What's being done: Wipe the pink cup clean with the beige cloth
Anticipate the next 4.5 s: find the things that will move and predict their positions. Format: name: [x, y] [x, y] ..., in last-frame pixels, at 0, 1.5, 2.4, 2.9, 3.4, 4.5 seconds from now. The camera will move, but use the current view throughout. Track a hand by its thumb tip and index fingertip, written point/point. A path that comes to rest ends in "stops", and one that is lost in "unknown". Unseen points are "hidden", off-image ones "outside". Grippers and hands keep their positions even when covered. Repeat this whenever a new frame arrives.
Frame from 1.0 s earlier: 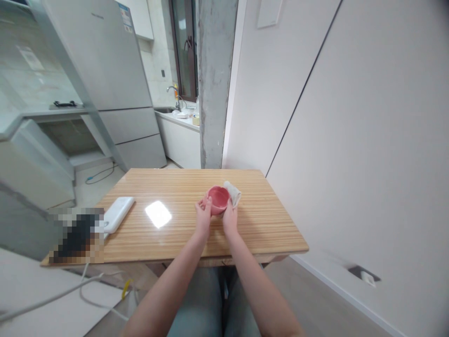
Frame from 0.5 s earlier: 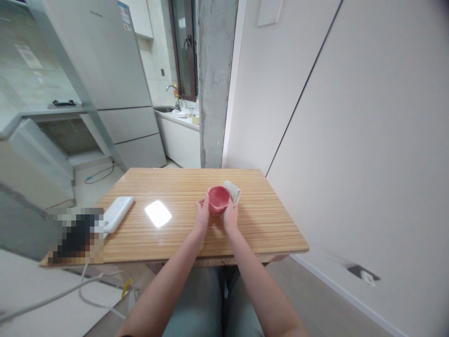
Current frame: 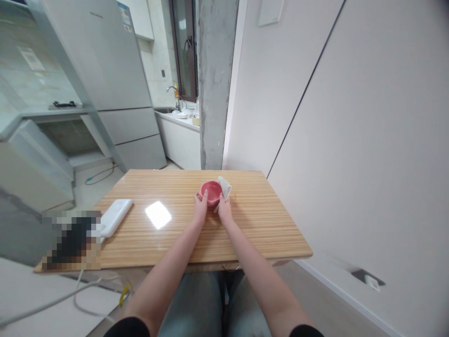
pink cup: [211, 195] [205, 192] [206, 194] [205, 191] [202, 191] [268, 192]
beige cloth: [224, 189] [220, 200] [216, 205] [216, 205] [214, 207] [212, 205]
right hand: [222, 193]/[222, 187] [220, 195]/[215, 194] [217, 195]/[213, 194] [216, 196]/[213, 195] [217, 197]/[215, 197] [276, 189]/[272, 190]

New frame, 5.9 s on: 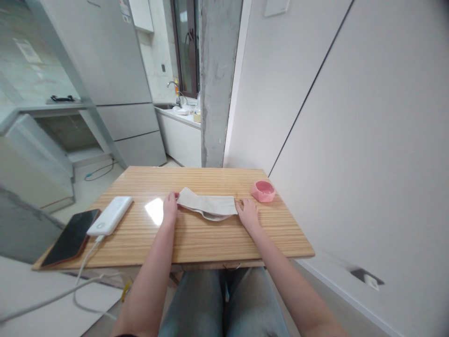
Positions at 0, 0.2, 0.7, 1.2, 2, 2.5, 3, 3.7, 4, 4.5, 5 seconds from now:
beige cloth: [208, 205] [205, 206] [208, 205] [207, 205] [206, 205] [208, 205] [219, 203] [274, 218] [278, 221] stops
left hand: [174, 193]/[179, 195] [180, 199]/[176, 198] [182, 204]/[182, 199] [180, 205]/[178, 200] [186, 207]/[181, 196] [190, 198]/[179, 188] [231, 212]/[231, 209] [217, 207]/[218, 213] [220, 209]/[220, 210] [215, 213]/[218, 210] [219, 211]/[219, 214]
right hand: [238, 202]/[239, 200] [230, 204]/[233, 210] [236, 202]/[240, 194] [236, 207]/[235, 200] [230, 210]/[230, 206] [226, 212]/[226, 208] [237, 204]/[234, 194] [272, 221]/[277, 214] [239, 208]/[234, 196] [215, 209]/[207, 205] [251, 192]/[253, 183]

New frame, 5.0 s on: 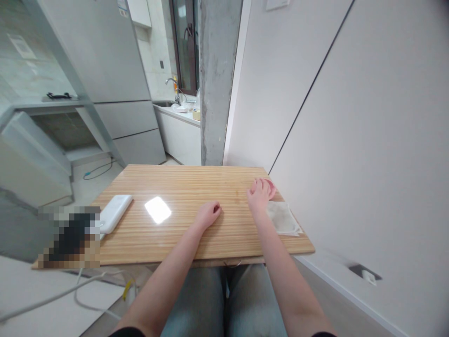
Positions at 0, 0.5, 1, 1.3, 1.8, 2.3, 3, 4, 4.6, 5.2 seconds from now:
pink cup: [266, 188] [241, 188] [173, 185] [154, 185] [158, 186] [157, 186] [157, 186] [156, 187] [222, 194] [222, 198]
beige cloth: [280, 219] [280, 219] [279, 218] [277, 217] [247, 215] [164, 222] [137, 221] stops
left hand: [220, 209]/[220, 212] [221, 207]/[225, 195] [179, 196]/[173, 194] [161, 194]/[157, 189] [163, 194]/[161, 187] [172, 226]/[174, 213] [217, 204]/[220, 198] [171, 187]/[164, 184] [227, 203]/[229, 201] [176, 203]/[185, 193]
right hand: [251, 190]/[254, 181] [239, 198]/[240, 195] [259, 210]/[260, 200] [271, 215]/[272, 210] [240, 215]/[241, 209] [215, 210]/[214, 201] [227, 199]/[227, 194] [227, 198]/[225, 192] [233, 191]/[229, 188] [232, 193]/[229, 189]

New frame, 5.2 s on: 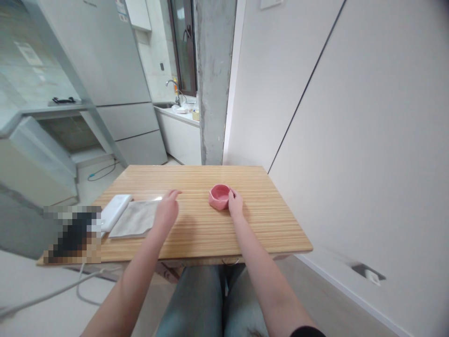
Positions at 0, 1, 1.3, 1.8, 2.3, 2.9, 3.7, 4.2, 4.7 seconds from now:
pink cup: [220, 197] [219, 192] [218, 194] [213, 192] [213, 192] [207, 189] [209, 199] [210, 198] [207, 191]
beige cloth: [136, 218] [228, 208] [223, 195] [220, 197] [222, 198] [215, 198] [219, 203] [219, 204] [213, 203]
left hand: [174, 202]/[183, 192] [210, 193]/[207, 182] [214, 199]/[214, 195] [206, 190]/[206, 185] [211, 192]/[202, 186] [206, 192]/[201, 185] [210, 195]/[208, 187] [208, 198]/[211, 187] [206, 191]/[207, 185]
right hand: [231, 191]/[227, 188] [228, 197]/[225, 193] [218, 202]/[220, 199] [215, 207]/[210, 204] [219, 204]/[215, 203] [216, 203]/[213, 202] [221, 204]/[218, 203] [221, 208]/[218, 207] [222, 207]/[215, 197]

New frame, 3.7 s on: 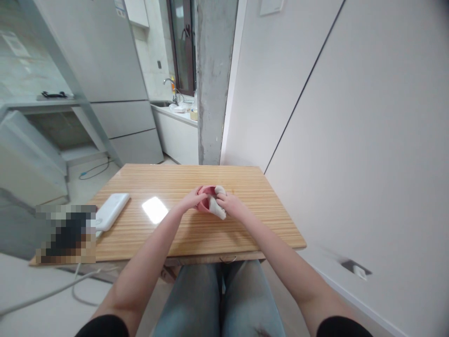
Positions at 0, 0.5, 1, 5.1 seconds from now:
beige cloth: [217, 203] [217, 204] [211, 203] [229, 185]
right hand: [219, 204]/[216, 203] [219, 208]/[216, 207] [221, 207]/[214, 197] [224, 185]/[221, 183]

